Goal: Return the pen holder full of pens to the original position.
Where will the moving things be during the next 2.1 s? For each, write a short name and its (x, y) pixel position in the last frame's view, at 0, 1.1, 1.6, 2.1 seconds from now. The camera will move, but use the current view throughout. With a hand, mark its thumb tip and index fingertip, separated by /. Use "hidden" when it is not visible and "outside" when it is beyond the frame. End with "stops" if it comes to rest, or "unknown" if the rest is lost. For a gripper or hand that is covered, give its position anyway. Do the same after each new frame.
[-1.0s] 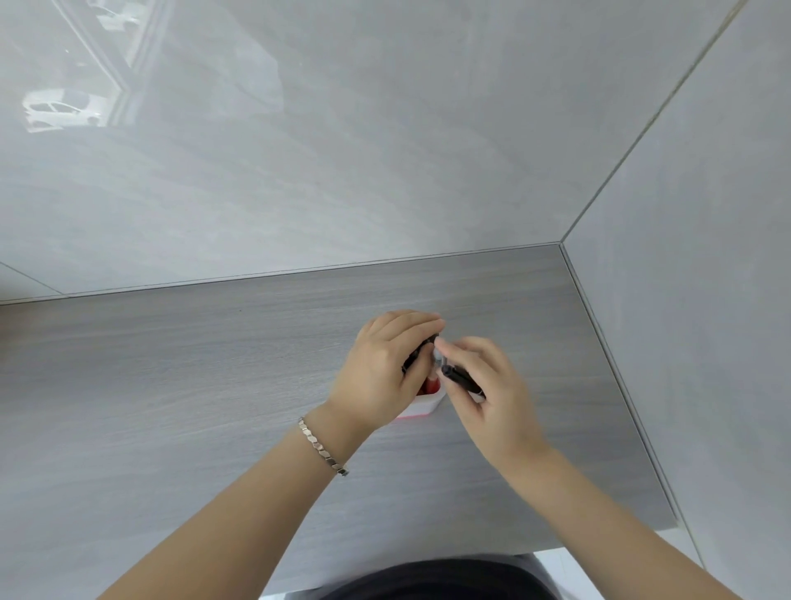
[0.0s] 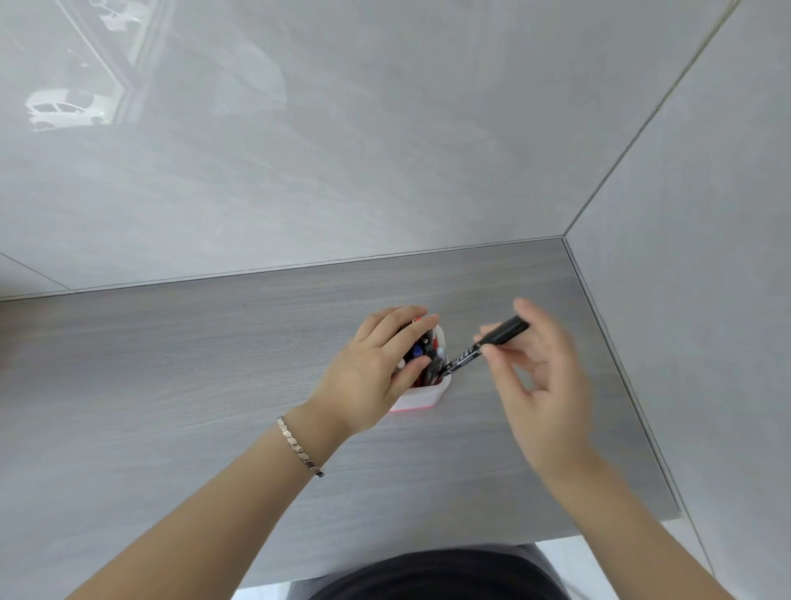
white and pink pen holder full of pens: (418, 374) (322, 365) (60, 330) (56, 311)
left hand: (426, 350)/(432, 317) (337, 402)/(305, 337) (58, 359)/(43, 302) (85, 325)/(62, 292)
right hand: (483, 345)/(511, 299) (418, 336)/(411, 334) (255, 322)/(261, 320) (236, 340)/(247, 338)

